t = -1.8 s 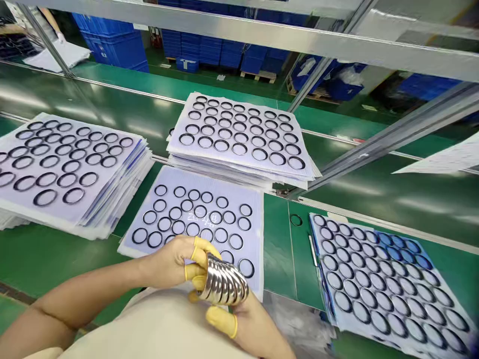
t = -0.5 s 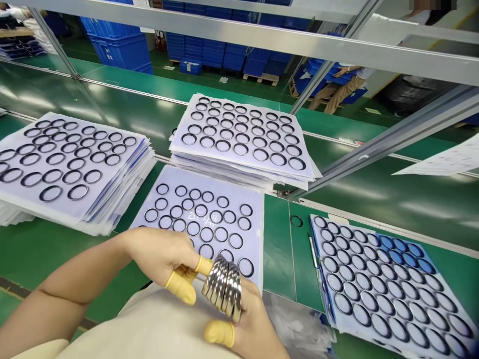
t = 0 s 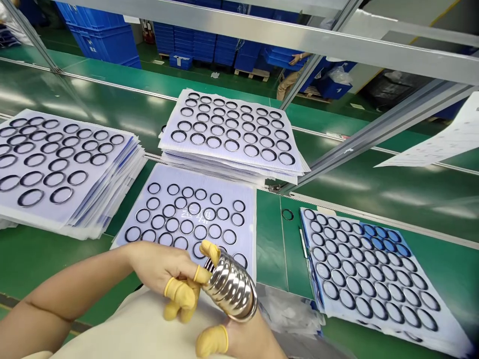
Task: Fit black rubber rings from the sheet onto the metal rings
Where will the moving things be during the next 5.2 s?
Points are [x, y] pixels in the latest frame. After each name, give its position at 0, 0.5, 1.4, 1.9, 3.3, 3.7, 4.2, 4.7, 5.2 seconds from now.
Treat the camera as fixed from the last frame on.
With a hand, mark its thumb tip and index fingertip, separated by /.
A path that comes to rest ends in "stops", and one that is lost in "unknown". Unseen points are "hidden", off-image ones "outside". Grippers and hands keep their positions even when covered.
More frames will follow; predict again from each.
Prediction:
stack of shiny metal rings: [231, 286] [220, 286] [217, 266] [216, 269] [220, 271] [223, 280] [222, 277] [217, 257] [208, 236]
left hand: [191, 303]/[209, 322] [221, 273]/[210, 296] [216, 275]/[207, 266] [219, 279]/[205, 271] [199, 273]/[208, 328] [217, 273]/[213, 273] [217, 266]/[207, 274] [211, 247]/[204, 259] [195, 234]/[196, 241]
right hand: outside/[198, 259] [185, 337]/[214, 252] [198, 309]/[196, 254] [202, 295]/[201, 250] outside/[201, 251] [205, 358]/[210, 237] [214, 318]/[216, 236] [229, 284]/[214, 269] [197, 250]/[190, 250]

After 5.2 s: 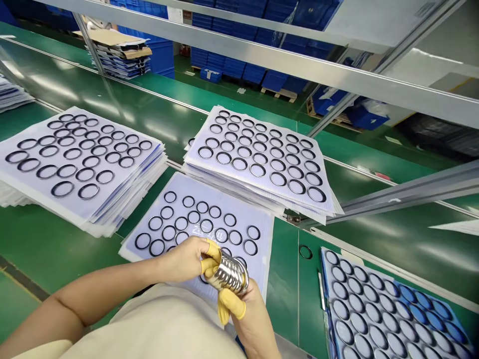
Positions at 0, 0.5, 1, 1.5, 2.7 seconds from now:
stack of shiny metal rings: [228, 272] [219, 225] [196, 187] [214, 193] [261, 219]
left hand: [213, 265]/[214, 275] [195, 212]/[201, 209] [185, 186]/[185, 185] [196, 191]/[196, 188] [207, 197]/[210, 194]
right hand: [218, 290]/[207, 284] [220, 230]/[218, 229] [193, 189]/[195, 190] [210, 196]/[212, 195] [252, 219]/[254, 217]

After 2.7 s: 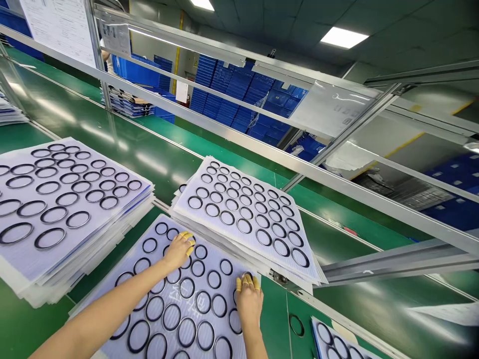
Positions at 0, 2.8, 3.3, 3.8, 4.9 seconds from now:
white sheet with rows of rings: [182, 297] [107, 303] [84, 204] [69, 198] [48, 195]
left hand: [191, 248]/[194, 245] outside unknown

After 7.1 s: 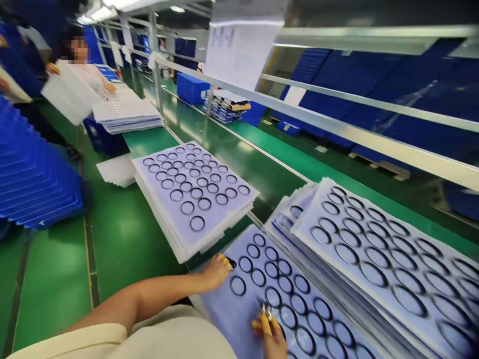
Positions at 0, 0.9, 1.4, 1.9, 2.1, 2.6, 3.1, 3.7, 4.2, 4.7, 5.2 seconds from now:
stack of shiny metal rings: [229, 263] [262, 299] [283, 336] [276, 316] [259, 294] [243, 281] [257, 288] outside outside outside outside
small bunch of metal rings: [266, 313] outside outside outside outside outside hidden hidden hidden hidden hidden
left hand: [228, 274]/[229, 273] [258, 307]/[262, 310] [282, 351]/[282, 353] [271, 324]/[272, 323] [257, 306]/[259, 307] [243, 294]/[243, 294] [262, 304]/[259, 295] outside [306, 357]/[317, 358] outside/[293, 326] outside
right hand: [263, 308]/[259, 308] outside outside outside outside outside unknown

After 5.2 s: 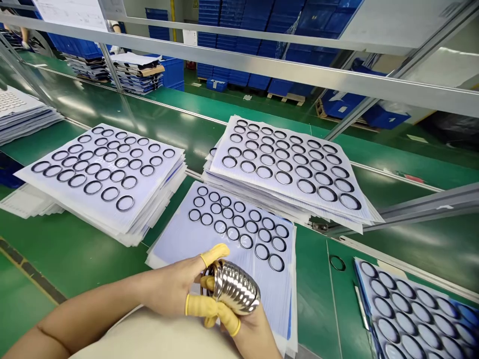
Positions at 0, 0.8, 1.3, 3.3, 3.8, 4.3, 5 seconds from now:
stack of shiny metal rings: [234, 286] [240, 332] [235, 334] [237, 328] [241, 329] [236, 310] [224, 272]
left hand: [221, 313]/[231, 250] [212, 352]/[236, 286] [206, 357]/[228, 284] [206, 349]/[236, 272] [193, 303]/[223, 289] [200, 294]/[217, 306] [202, 270]/[192, 297]
right hand: [215, 305]/[203, 313] [210, 349]/[195, 326] [203, 348]/[187, 321] [209, 306]/[212, 304] unknown

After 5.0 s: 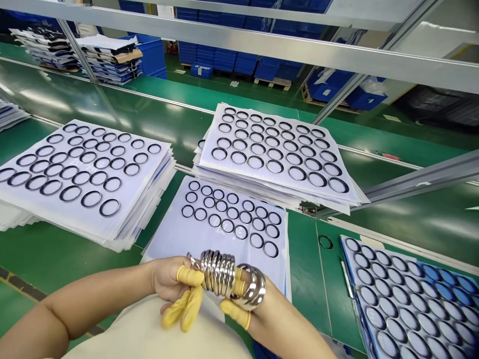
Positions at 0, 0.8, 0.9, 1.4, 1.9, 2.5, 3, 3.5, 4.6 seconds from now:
stack of shiny metal rings: [219, 273] [214, 266] [217, 267] [236, 296] [248, 307] [266, 335] [255, 326] [248, 312] [253, 324]
small bunch of metal rings: [251, 287] [267, 270] [266, 271] [271, 274] stops
left hand: [196, 274]/[188, 303] [222, 266]/[229, 284] [228, 279]/[232, 297] [238, 334]/[243, 347] [235, 350]/[241, 349] [250, 350]/outside outside/[254, 344] [237, 350]/[245, 321] outside/[239, 338]
right hand: [222, 301]/[210, 291] [270, 282]/[262, 277] [268, 286]/[261, 277] [269, 346]/[234, 297] outside/[225, 286] outside/[236, 352] outside/[220, 348] outside outside

